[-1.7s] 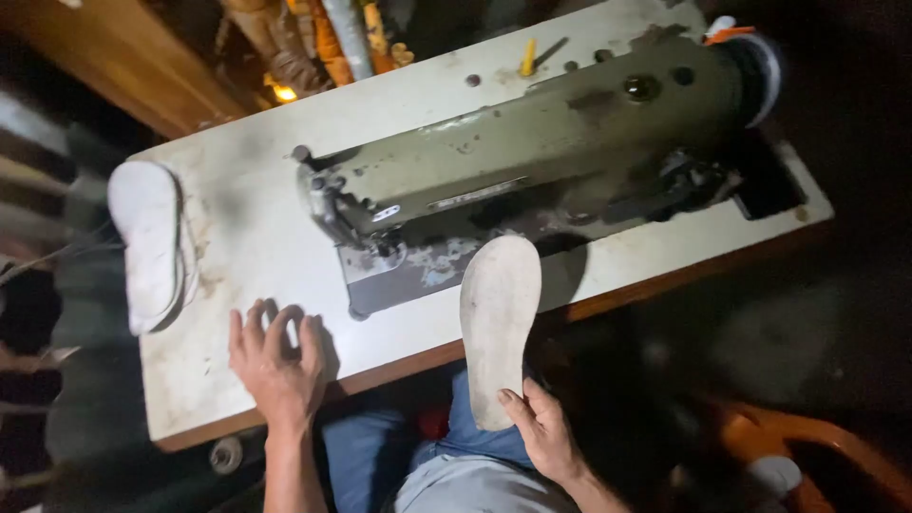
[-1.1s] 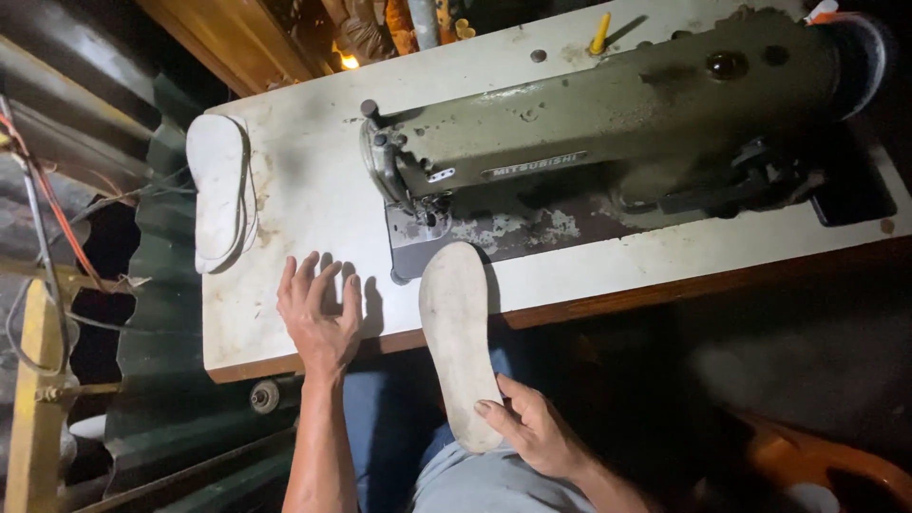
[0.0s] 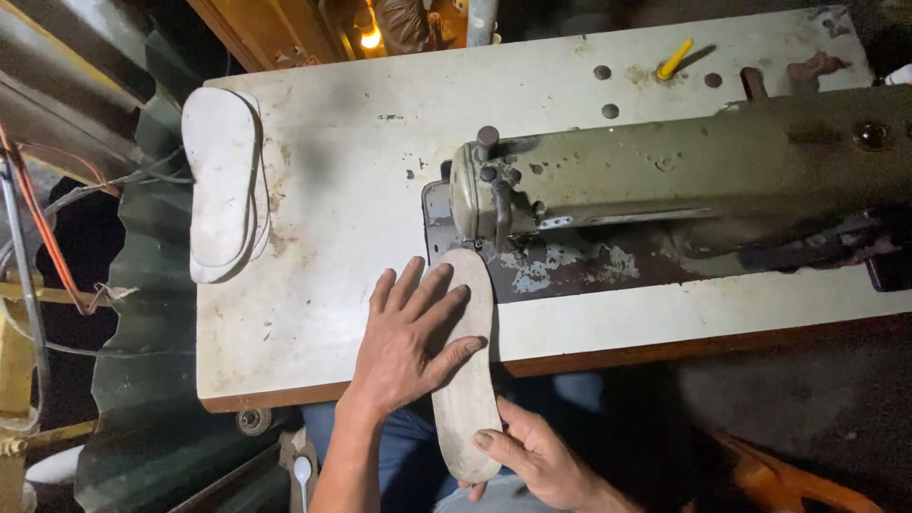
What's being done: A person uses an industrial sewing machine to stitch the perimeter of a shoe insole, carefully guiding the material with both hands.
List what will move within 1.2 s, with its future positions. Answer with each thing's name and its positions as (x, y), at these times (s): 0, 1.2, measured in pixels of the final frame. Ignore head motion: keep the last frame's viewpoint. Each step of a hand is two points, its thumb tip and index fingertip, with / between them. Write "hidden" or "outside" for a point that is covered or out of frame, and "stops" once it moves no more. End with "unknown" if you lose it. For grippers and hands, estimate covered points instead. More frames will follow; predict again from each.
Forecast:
left hand: (478, 345)/(466, 288) (485, 327)/(470, 270)

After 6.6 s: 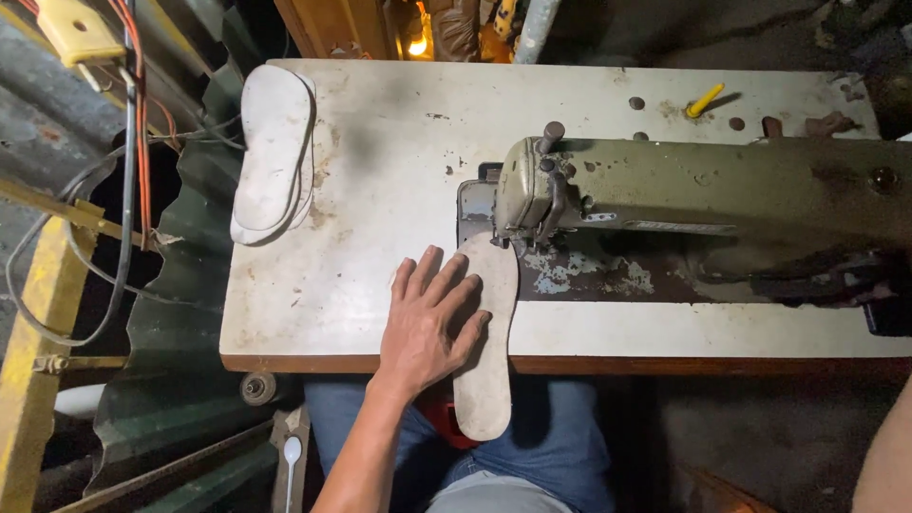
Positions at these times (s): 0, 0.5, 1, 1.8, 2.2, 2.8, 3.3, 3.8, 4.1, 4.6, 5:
off-white shoe insole: (484, 336) (485, 333) (487, 327) (486, 305) (490, 288) (495, 284) (495, 277) (493, 269) (495, 265) (500, 256) (502, 251)
left hand: (487, 313)/(479, 279) (486, 314)/(478, 278) (477, 309)/(472, 276) (473, 300)/(468, 271) (482, 310)/(476, 277) (497, 397)/(485, 309) (497, 383)/(484, 305) (499, 372)/(484, 300) (502, 364)/(486, 297) (506, 353)/(492, 292) (506, 345)/(492, 284)

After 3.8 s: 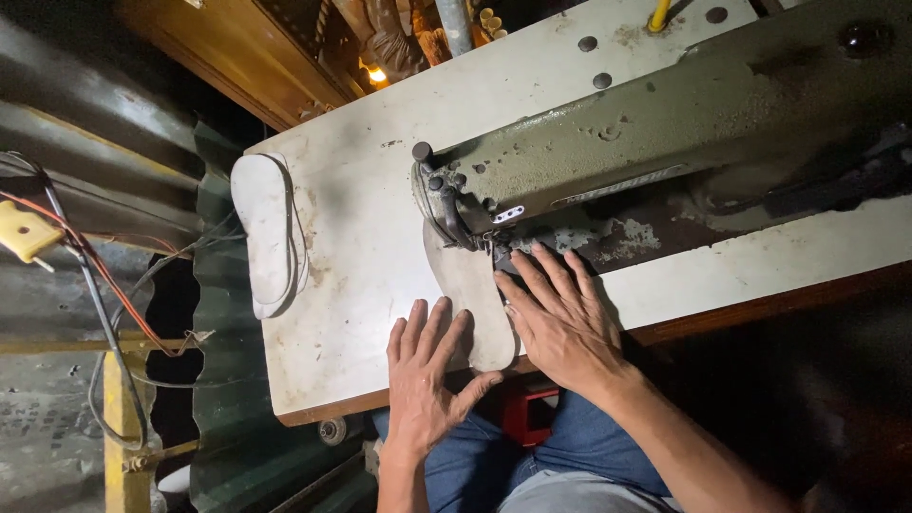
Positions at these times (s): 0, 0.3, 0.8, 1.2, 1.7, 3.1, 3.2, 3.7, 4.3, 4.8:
off-white shoe insole: (466, 278) (467, 274) (468, 264) (469, 259) (466, 254) (464, 232) (464, 232) (462, 222) (446, 206) (419, 228)
left hand: (501, 377)/(465, 311) (501, 369)/(467, 308) (502, 357)/(471, 300) (500, 349)/(469, 293) (492, 337)/(466, 285) (486, 304)/(456, 259) (486, 301)/(456, 257) (481, 291)/(453, 243) (458, 276)/(443, 239) (467, 283)/(439, 254)

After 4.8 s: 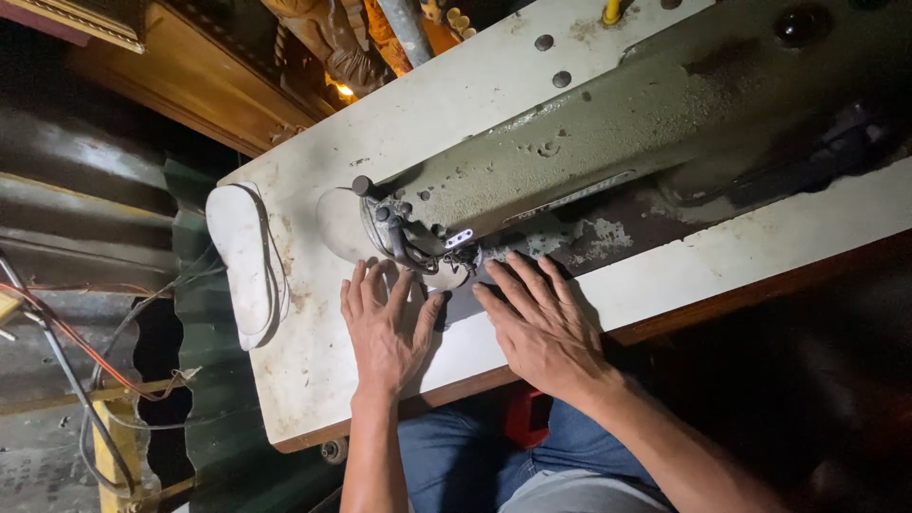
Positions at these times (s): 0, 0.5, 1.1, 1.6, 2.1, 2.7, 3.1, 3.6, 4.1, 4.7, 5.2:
off-white shoe insole: (390, 248) (386, 293) (423, 338) (447, 334) (459, 329) (456, 315) (452, 304) (448, 293) (446, 284) (439, 273) (436, 268)
left hand: (444, 298)/(414, 271) (461, 337)/(428, 298) (510, 366)/(483, 328) (479, 407)/(437, 352) (496, 425)/(459, 365) (484, 406)/(450, 358) (476, 396)/(445, 353) (469, 384)/(438, 346) (462, 372)/(435, 337) (449, 355)/(425, 321) (449, 342)/(425, 314)

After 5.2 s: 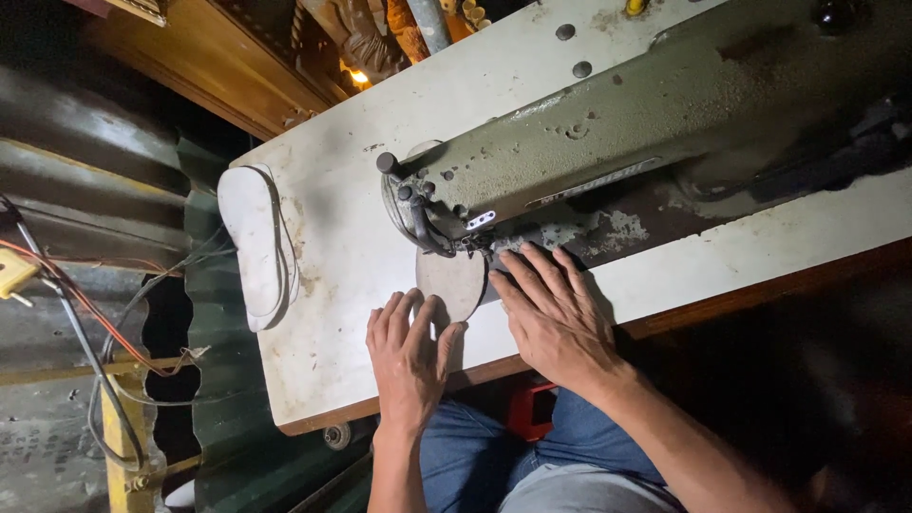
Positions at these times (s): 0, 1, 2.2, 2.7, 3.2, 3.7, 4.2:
off-white shoe insole: (447, 254) (427, 234) (400, 240) (396, 263) (412, 307) (451, 320) (461, 318)
left hand: (458, 329)/(434, 299) (470, 303)/(441, 285) (478, 283)/(449, 267) (449, 280)/(439, 260) (465, 297)/(444, 275) (485, 403)/(458, 350) (495, 416)/(475, 370)

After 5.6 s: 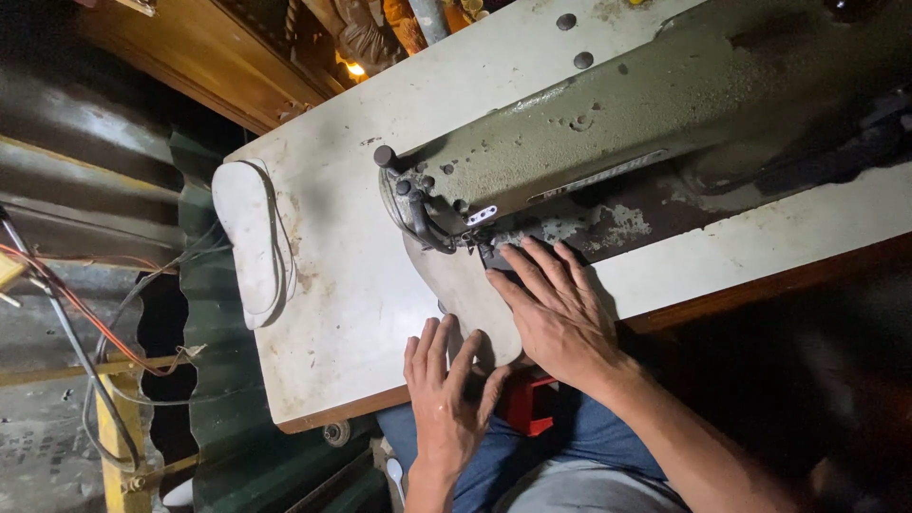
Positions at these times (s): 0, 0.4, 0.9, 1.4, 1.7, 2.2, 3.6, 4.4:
off-white shoe insole: (467, 289) (461, 276) (459, 264) (457, 257) (456, 251) (448, 232) (423, 207) (404, 292)
left hand: (505, 370)/(477, 336) (497, 358)/(473, 326) (491, 345)/(469, 313) (483, 332)/(464, 302) (477, 324)/(458, 294) (471, 311)/(453, 281) (443, 266)/(430, 243) (472, 323)/(447, 288)

